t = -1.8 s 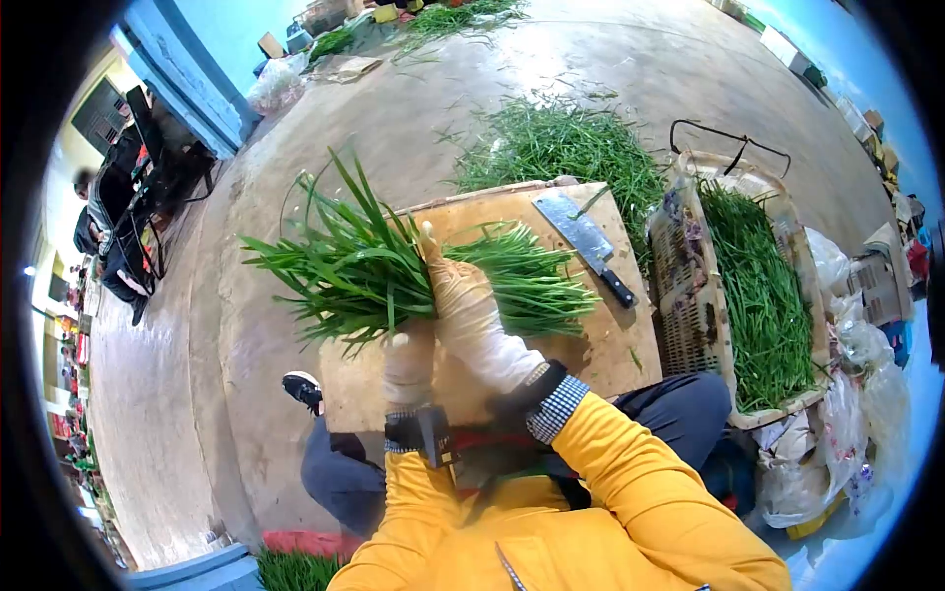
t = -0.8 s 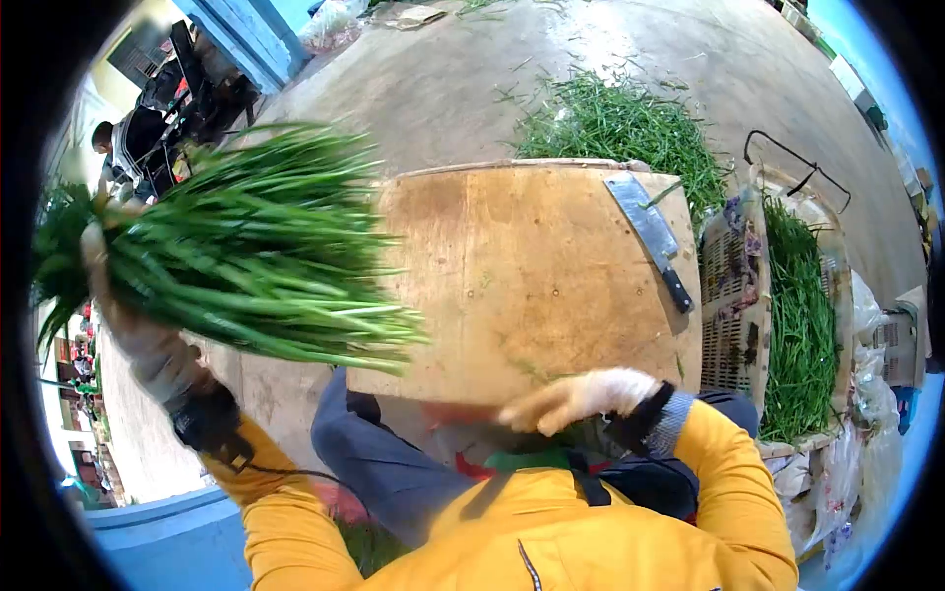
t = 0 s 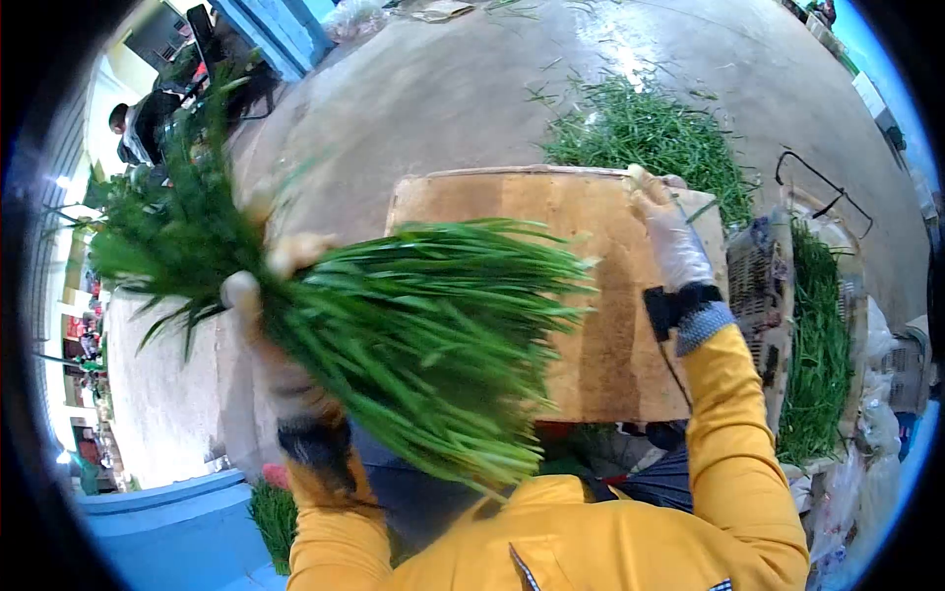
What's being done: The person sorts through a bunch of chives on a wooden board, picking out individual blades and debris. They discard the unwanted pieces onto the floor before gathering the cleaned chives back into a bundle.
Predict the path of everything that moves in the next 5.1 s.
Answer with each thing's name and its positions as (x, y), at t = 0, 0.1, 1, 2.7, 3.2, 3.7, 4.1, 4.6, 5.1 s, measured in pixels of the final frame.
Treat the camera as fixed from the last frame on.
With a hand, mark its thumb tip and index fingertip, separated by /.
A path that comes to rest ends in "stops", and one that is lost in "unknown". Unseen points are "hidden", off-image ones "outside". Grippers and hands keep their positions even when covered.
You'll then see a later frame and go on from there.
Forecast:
bunch of green chives: (362, 310) (481, 299) (539, 285) (535, 292) (535, 290) (531, 288) (529, 293) (525, 277) (506, 285)
left hand: (219, 287)/(289, 268) (373, 229)/(438, 230) (500, 210)/(514, 195) (487, 212)/(514, 197) (485, 215)/(510, 207) (490, 215)/(509, 202) (480, 219)/(503, 213) (515, 220)/(523, 198) (482, 209)/(496, 196)
right hand: (635, 183)/(631, 166) (698, 213)/(691, 182) (645, 410)/(638, 393) (722, 257)/(719, 251) (687, 315)/(682, 317) (612, 318)/(599, 299) (661, 425)/(661, 415) (487, 270)/(493, 218) (486, 278)/(501, 221)

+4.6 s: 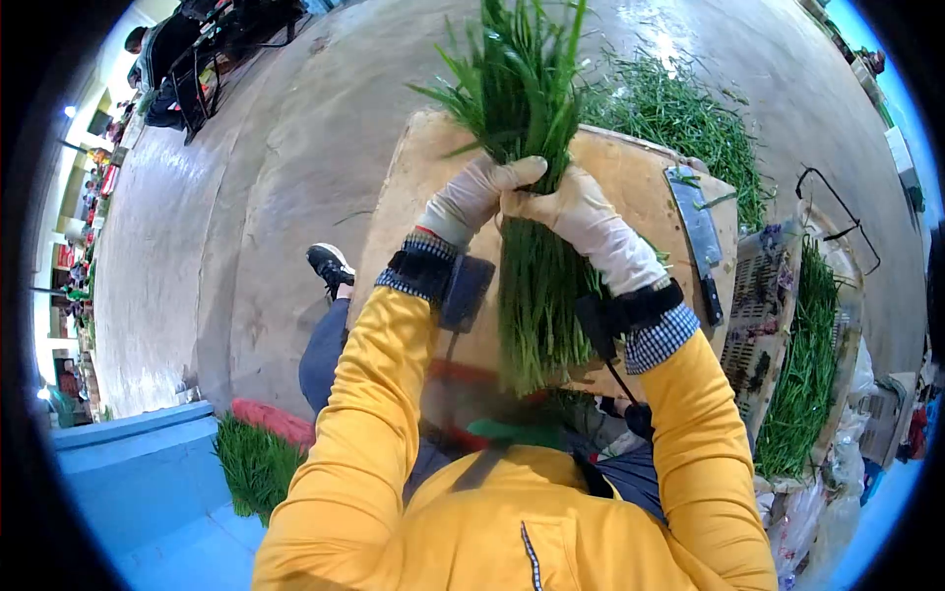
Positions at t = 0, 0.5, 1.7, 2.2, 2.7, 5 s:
bunch of green chives: (539, 222) (517, 228) (540, 222) (540, 220) (544, 230) (540, 235)
left hand: (540, 157)/(551, 139) (504, 143)/(520, 135) (508, 132)/(514, 140) (506, 140)/(511, 150) (504, 138)/(507, 151) (501, 149)/(510, 151)
right hand: (499, 206)/(513, 157) (497, 215)/(521, 161) (542, 304)/(544, 294) (509, 316)/(510, 301) (686, 240)/(682, 216) (711, 257)/(710, 240)

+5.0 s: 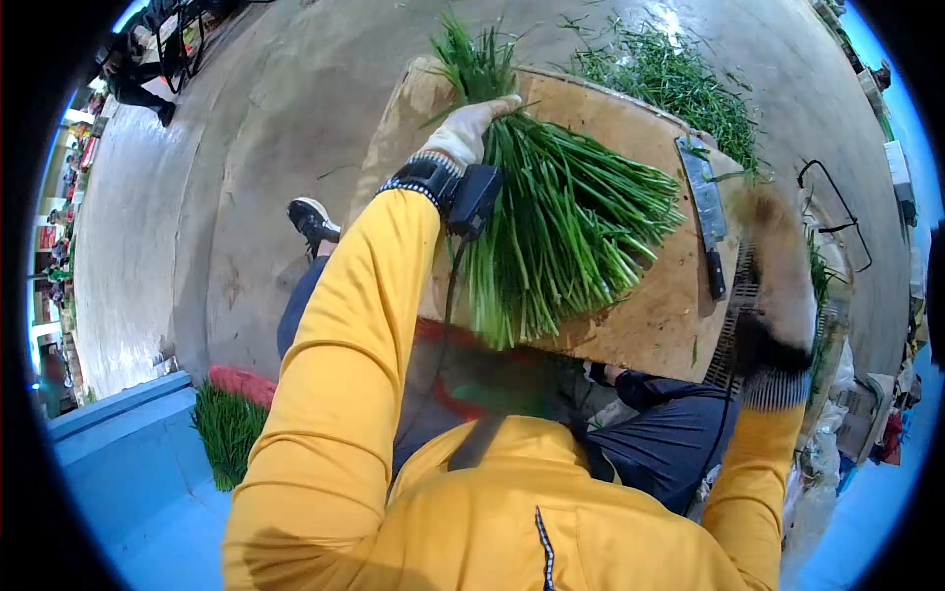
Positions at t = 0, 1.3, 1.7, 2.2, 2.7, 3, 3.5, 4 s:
bunch of green chives: (543, 192) (555, 204) (554, 202) (563, 201) (566, 214) (552, 207) (549, 202) (544, 215)
left hand: (508, 99)/(517, 102) (549, 117)/(552, 124) (558, 114)/(559, 121) (567, 111)/(566, 121) (592, 143)/(581, 80) (547, 245)/(585, 217) (537, 246)/(573, 223) (541, 229)/(570, 191)
right hand: (732, 229)/(730, 212) (693, 355)/(685, 345) (603, 308)/(599, 289) (807, 399)/(801, 400) (686, 237)/(692, 202) (607, 291)/(601, 268) (548, 309)/(543, 286) (725, 262)/(722, 236)

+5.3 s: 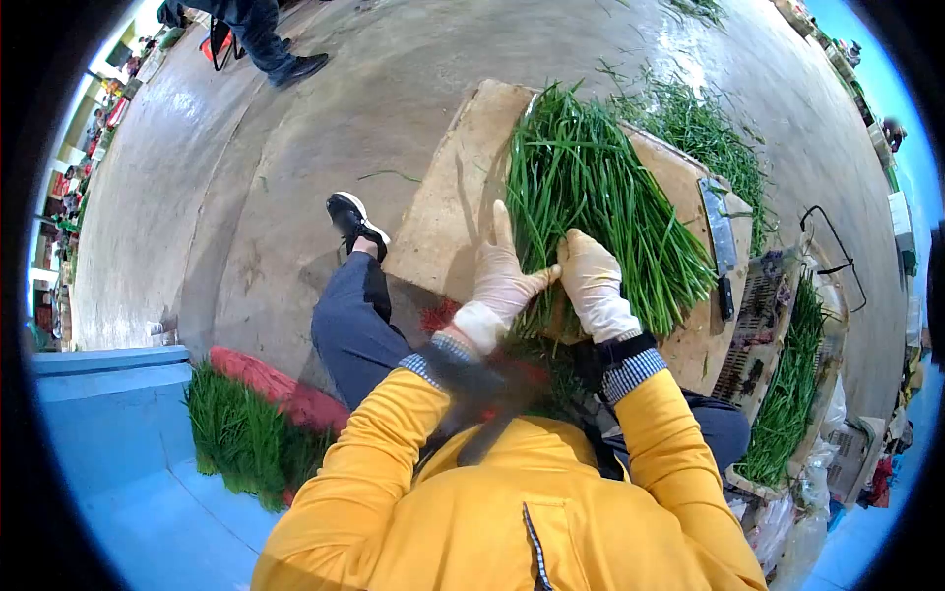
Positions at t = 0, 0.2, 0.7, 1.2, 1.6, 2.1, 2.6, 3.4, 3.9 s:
bunch of green chives: (591, 207) (580, 206) (589, 199) (597, 216) (589, 213) (600, 215) (613, 218) (586, 220) (592, 223)
left hand: (546, 257)/(491, 197) (522, 258)/(483, 204) (552, 272)/(527, 198) (545, 210)/(516, 143) (643, 218)/(658, 181) unknown
right hand: (563, 242)/(570, 248) (602, 259)/(602, 260) (616, 239)/(630, 244) (683, 231)/(678, 233) (678, 272)/(682, 264) (778, 219)/(797, 201) (654, 301)/(665, 302) (682, 254)/(706, 208) (636, 279)/(664, 242)

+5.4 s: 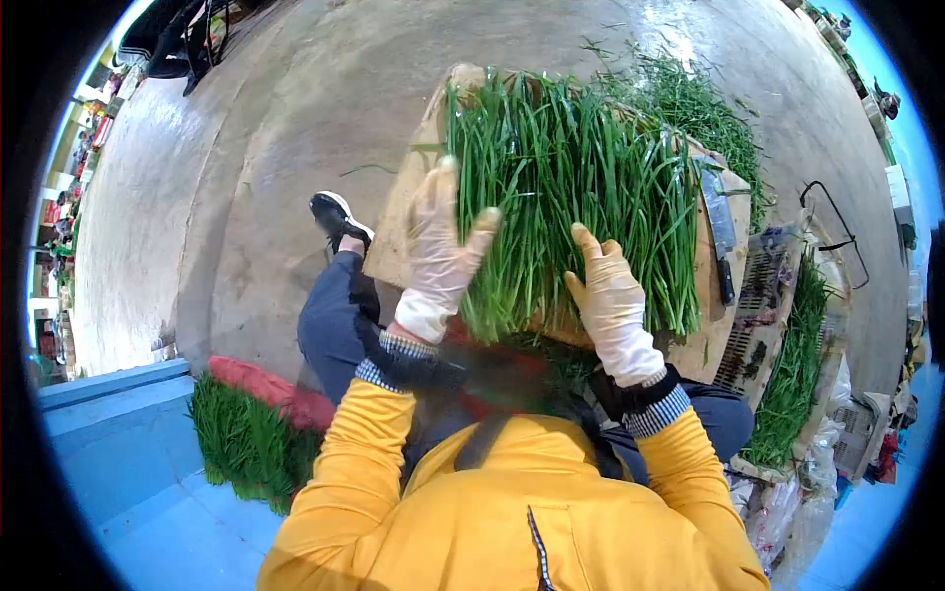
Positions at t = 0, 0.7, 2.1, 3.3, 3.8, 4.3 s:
left hand: (505, 218)/(459, 160) (585, 119)/(601, 72) (658, 219)/(665, 195) unknown
right hand: (584, 266)/(591, 228) (592, 298)/(570, 277) (767, 238)/(763, 218) (707, 414)/(708, 407) (608, 316)/(607, 315) (583, 293)/(591, 279)

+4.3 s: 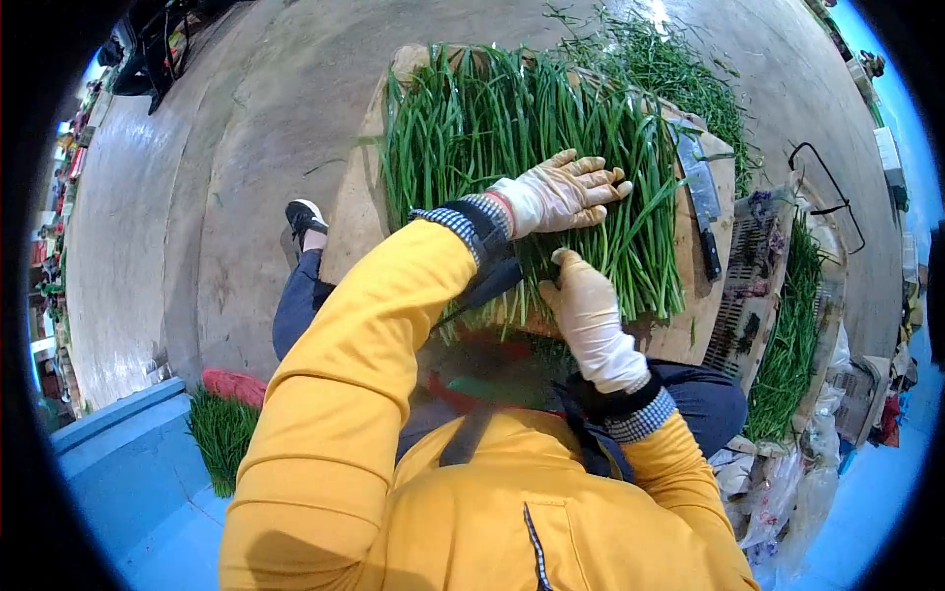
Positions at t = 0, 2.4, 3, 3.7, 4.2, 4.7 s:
left hand: (601, 214)/(624, 186) (533, 239)/(556, 166) (537, 245)/(558, 172) (535, 245)/(555, 172) (536, 243)/(556, 170) (521, 251)/(547, 205)
right hand: (549, 280)/(557, 264) (726, 173)/(727, 148) (692, 213)/(686, 183) (885, 208)/(891, 184) (660, 243)/(658, 216) (502, 358)/(502, 348)

